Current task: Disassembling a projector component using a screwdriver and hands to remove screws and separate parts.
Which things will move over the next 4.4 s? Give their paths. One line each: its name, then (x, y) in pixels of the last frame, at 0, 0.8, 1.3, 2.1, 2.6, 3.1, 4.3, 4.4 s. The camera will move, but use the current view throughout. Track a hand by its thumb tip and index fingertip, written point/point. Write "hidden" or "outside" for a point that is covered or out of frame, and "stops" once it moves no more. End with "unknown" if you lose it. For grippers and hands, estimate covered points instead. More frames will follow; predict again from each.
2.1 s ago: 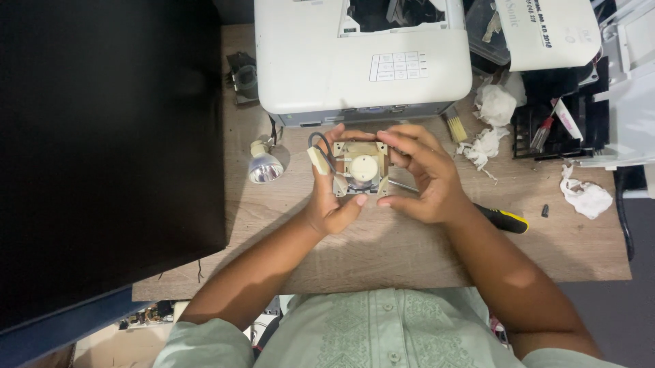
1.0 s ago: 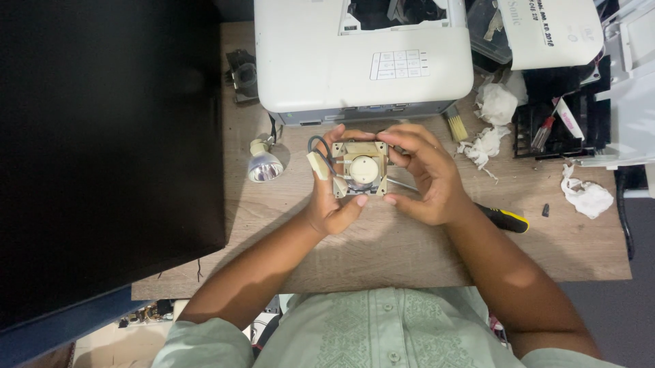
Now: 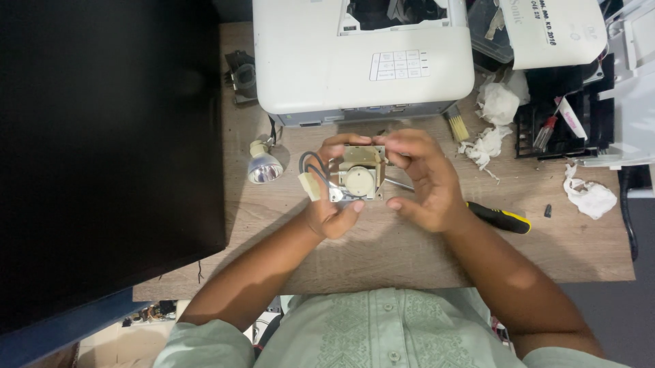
projector lamp module with cable and cream connector: (359, 175) (364, 181) (368, 185) (377, 179) (367, 172) (366, 172) (359, 169) (360, 169)
left hand: (360, 200)/(337, 145) (360, 208)/(344, 163) (369, 210)/(356, 168) (380, 200)/(372, 149) (373, 203)/(366, 137) (386, 194)/(366, 141) (377, 179)/(348, 134) (378, 179)/(344, 131)
right hand: (388, 204)/(391, 145) (395, 172)/(389, 162) (395, 169)/(383, 150) (398, 155)/(396, 142) (390, 152)/(393, 139) stops

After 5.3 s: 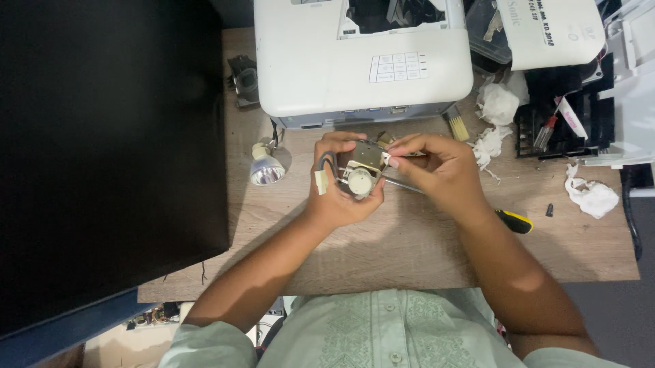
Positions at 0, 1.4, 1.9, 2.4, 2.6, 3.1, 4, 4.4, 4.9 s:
projector lamp module with cable and cream connector: (363, 170) (376, 180) (380, 186) (379, 186) (380, 185) (378, 187) (379, 186) stops
left hand: (380, 179)/(350, 150) (388, 202)/(364, 158) (389, 207)/(381, 162) (385, 209)/(378, 160) (397, 211)/(378, 161) (400, 201)/(385, 163) (402, 201)/(385, 166) (404, 196)/(389, 162) (406, 201)/(375, 156)
right hand: (389, 161)/(394, 153) (401, 153)/(396, 139) (401, 164)/(392, 145) (399, 168)/(397, 150) (400, 167)/(398, 149) (395, 166)/(395, 151) (393, 164)/(397, 156) (393, 162)/(397, 157) (398, 164)/(397, 151)

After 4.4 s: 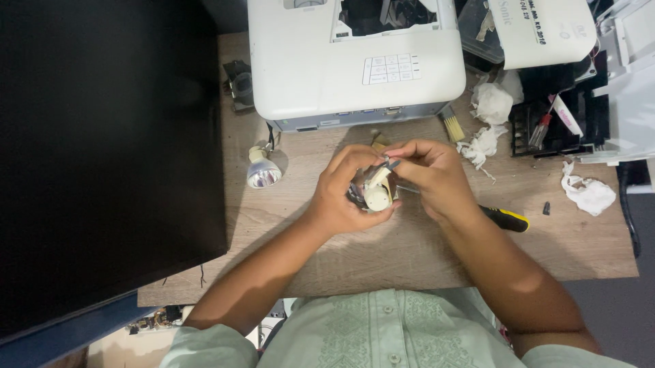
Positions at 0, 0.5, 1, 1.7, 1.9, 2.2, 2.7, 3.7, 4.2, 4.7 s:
projector lamp module with cable and cream connector: (375, 186) (373, 182) (373, 172) (370, 174) (369, 175) (368, 173) (368, 174) (367, 177) (357, 171) (351, 165)
left hand: (397, 196)/(381, 163) (399, 201)/(367, 157) (351, 156)/(376, 134) (347, 155)/(373, 139) (349, 156)/(373, 139) (348, 154)/(373, 139) (347, 158)/(372, 146) (351, 159)/(374, 150) (345, 148)/(358, 142) (334, 141)/(347, 134)
right hand: (387, 163)/(391, 157) (392, 164)/(391, 152) (398, 161)/(397, 146) (391, 160)/(396, 151) (393, 168)/(394, 151) (393, 164)/(392, 152) (392, 170)/(392, 139) (388, 166)/(389, 157) (376, 157)/(380, 150) (367, 188)/(368, 149)

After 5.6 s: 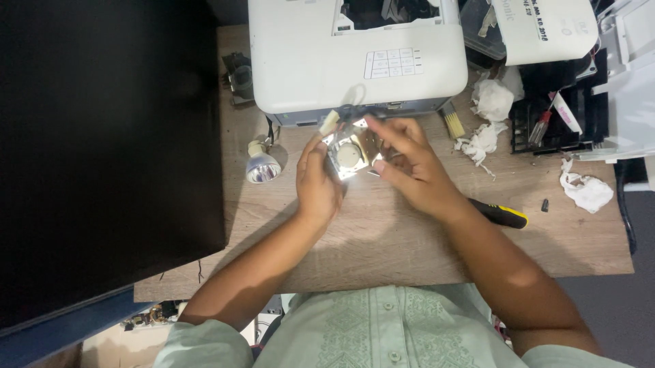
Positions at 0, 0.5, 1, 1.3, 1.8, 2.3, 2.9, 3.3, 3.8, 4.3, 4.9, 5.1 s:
projector lamp module with cable and cream connector: (353, 151) (359, 143) (372, 154) (379, 164) (381, 164) (379, 170) (367, 167) (351, 160) (338, 151) (339, 152) stops
small brass-coloured metal shield bracket: (386, 140) (386, 140) (386, 140) (386, 140) (386, 140) (386, 140) (386, 140) (386, 140) (379, 147) (390, 153) (400, 156) (405, 159)
left hand: (327, 137)/(337, 121) (334, 147)/(339, 128) (331, 144)/(348, 139) (352, 148)/(352, 141) (359, 146)/(361, 131) (364, 143)/(386, 131) (347, 144)/(371, 130) (324, 142)/(351, 124) (311, 139)/(330, 122) (311, 141)/(329, 123) (316, 141)/(332, 125) (317, 142)/(333, 126)
right hand: (378, 164)/(373, 124) (387, 145)/(387, 123) (396, 147)/(394, 124) (396, 152)/(391, 131) (401, 154)/(394, 132) (400, 155)/(393, 128) (387, 146)/(390, 132) (398, 133)/(399, 124) (398, 152)/(392, 136) (407, 143)/(406, 136) (409, 138)/(412, 116) (410, 138)/(410, 122)

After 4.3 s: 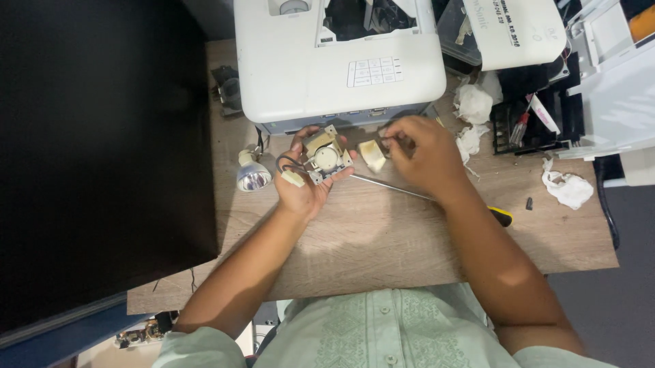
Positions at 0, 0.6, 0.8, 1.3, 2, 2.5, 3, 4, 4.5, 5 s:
projector lamp module with cable and cream connector: (325, 155) (328, 157) (330, 157) (336, 150) (335, 161) (337, 168) (341, 171) (351, 182) (355, 182) (365, 188)
small brass-coloured metal shield bracket: (372, 154) (380, 156) (384, 158) (373, 170) (352, 199) (359, 202) stops
left hand: (297, 146)/(315, 128) (302, 146)/(317, 130) (304, 147)/(319, 131) (308, 143)/(323, 128) (307, 157)/(327, 131) (308, 158)/(333, 135) (321, 162)/(339, 138) (328, 171)/(355, 143) (330, 169)/(354, 144) (337, 172)/(355, 150)
right hand: (390, 145)/(388, 138) (391, 140)/(393, 119) (391, 140)/(391, 124) (383, 149)/(384, 138) (377, 202)/(373, 200) (405, 164)/(401, 153) (403, 161)/(400, 156) (366, 176)/(363, 175) (372, 169)/(370, 167) (346, 172)/(343, 165)

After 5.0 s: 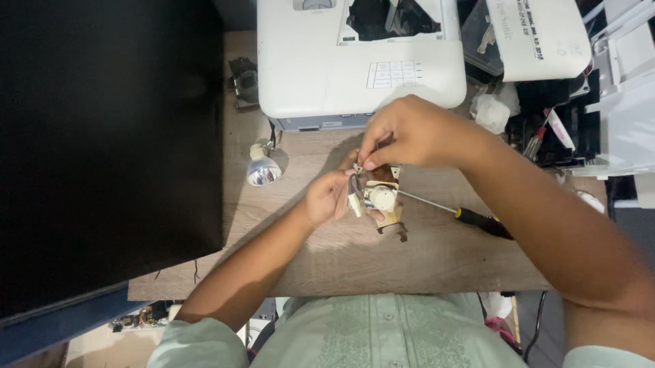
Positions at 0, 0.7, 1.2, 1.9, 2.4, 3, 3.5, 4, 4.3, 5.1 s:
projector lamp module with cable and cream connector: (379, 189) (379, 193) (376, 189) (365, 182) (356, 176) (351, 160) (352, 159) (355, 155) (360, 155) (368, 159)
long screwdriver with black and yellow handle: (454, 213) (454, 213) (454, 213) (454, 213) (458, 214) (480, 215) (472, 215) (479, 204) (487, 203) (515, 186)
left hand: (352, 172)/(371, 151) (358, 161)/(381, 177) (358, 170)/(374, 158) (348, 163)/(366, 157) (337, 161)/(352, 150) (333, 162)/(339, 140) (337, 165)/(341, 141) (339, 165)/(341, 138) (341, 167)/(345, 141) (353, 167)/(354, 142)
right hand: (364, 172)/(360, 164) (370, 171)/(364, 174) (362, 167)/(352, 162) (432, 158)/(424, 156) (476, 236)/(468, 211) (512, 239)/(525, 225) (506, 238)/(515, 218) (516, 227)/(525, 205) (530, 228)/(540, 199) (595, 186)/(597, 204)

